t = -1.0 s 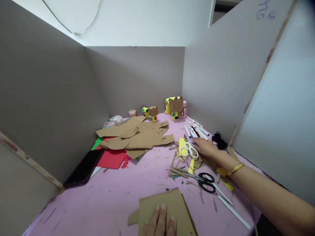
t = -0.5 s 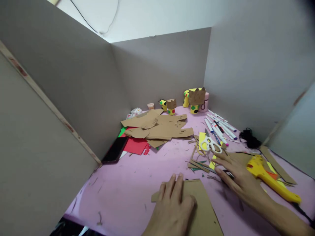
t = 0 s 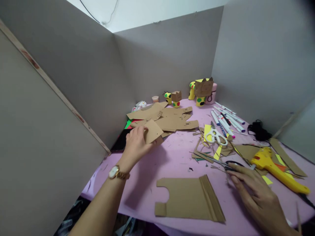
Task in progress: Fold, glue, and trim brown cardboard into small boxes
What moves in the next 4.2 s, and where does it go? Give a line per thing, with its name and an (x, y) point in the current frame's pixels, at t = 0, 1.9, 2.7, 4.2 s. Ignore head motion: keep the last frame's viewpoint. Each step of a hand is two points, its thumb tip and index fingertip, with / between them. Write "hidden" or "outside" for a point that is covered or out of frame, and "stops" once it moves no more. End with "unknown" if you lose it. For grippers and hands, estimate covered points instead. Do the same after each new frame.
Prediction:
yellow hot glue gun: (270, 165) (270, 165) (269, 162) (244, 182)
small brown cardboard box: (153, 132) (170, 119) stops
left hand: (155, 140)/(150, 132) (154, 134)/(151, 125) (154, 146)/(155, 143) (193, 216)/(194, 205)
right hand: (234, 180)/(227, 173) (228, 178)/(222, 174) (270, 165)/(271, 162) (247, 192)/(240, 198)

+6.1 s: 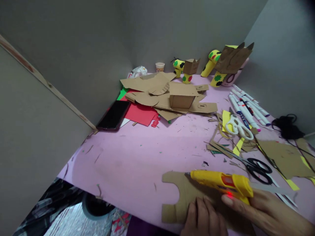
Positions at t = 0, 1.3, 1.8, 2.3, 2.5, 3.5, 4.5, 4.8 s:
yellow hot glue gun: (225, 184) (241, 191) (225, 187) (221, 185) (220, 184) (221, 183) (235, 182) (240, 183)
left hand: (218, 213)/(216, 210) (221, 235)/(215, 209) (219, 230)/(213, 206) (220, 231)/(214, 208) (220, 231)/(213, 206) (220, 234)/(216, 208) stops
right hand: (224, 197)/(217, 204) (236, 205)/(229, 214) (223, 202)/(210, 200) (220, 201)/(206, 195) (218, 200)/(207, 197) (220, 198)/(226, 210) (232, 198)/(236, 210) (238, 200)/(239, 209)

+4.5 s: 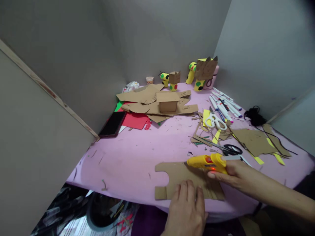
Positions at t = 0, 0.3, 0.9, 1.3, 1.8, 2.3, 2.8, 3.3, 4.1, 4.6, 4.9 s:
yellow hot glue gun: (209, 163) (212, 162) (221, 163) (225, 162) (225, 161) (226, 162) (227, 165) (232, 171) (244, 185) (236, 177) (235, 178)
left hand: (206, 211)/(199, 188) (205, 210)/(199, 187) (202, 209)/(199, 187) (201, 204)/(198, 186) (200, 203)/(198, 185) (200, 203)/(198, 186) (200, 206)/(195, 184) stops
right hand: (207, 174)/(212, 184) (210, 174)/(214, 182) (217, 173)/(223, 183) (221, 172)/(220, 175) (220, 170)/(223, 176) (222, 171)/(226, 180) (225, 175)/(231, 186) (230, 183)/(235, 193) (240, 200)/(252, 214) (232, 189)/(240, 203) (232, 191)/(235, 200)

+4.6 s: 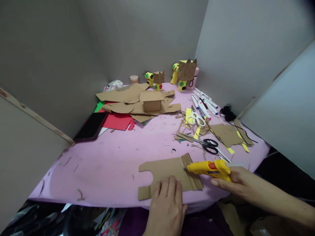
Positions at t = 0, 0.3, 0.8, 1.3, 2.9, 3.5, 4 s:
yellow hot glue gun: (212, 169) (211, 170) (220, 182) (221, 187) (219, 180) (207, 164) (209, 168)
left hand: (181, 201)/(179, 182) (181, 201)/(179, 181) (180, 200)/(179, 181) (180, 199)/(179, 182) (151, 191)/(157, 177) (155, 190)/(160, 177) (153, 190)/(160, 177)
right hand: (208, 181)/(215, 192) (208, 182)/(212, 190) (217, 195)/(230, 210) (218, 201)/(242, 221) (216, 195)/(224, 206) (203, 175)/(202, 179) (207, 180)/(215, 192)

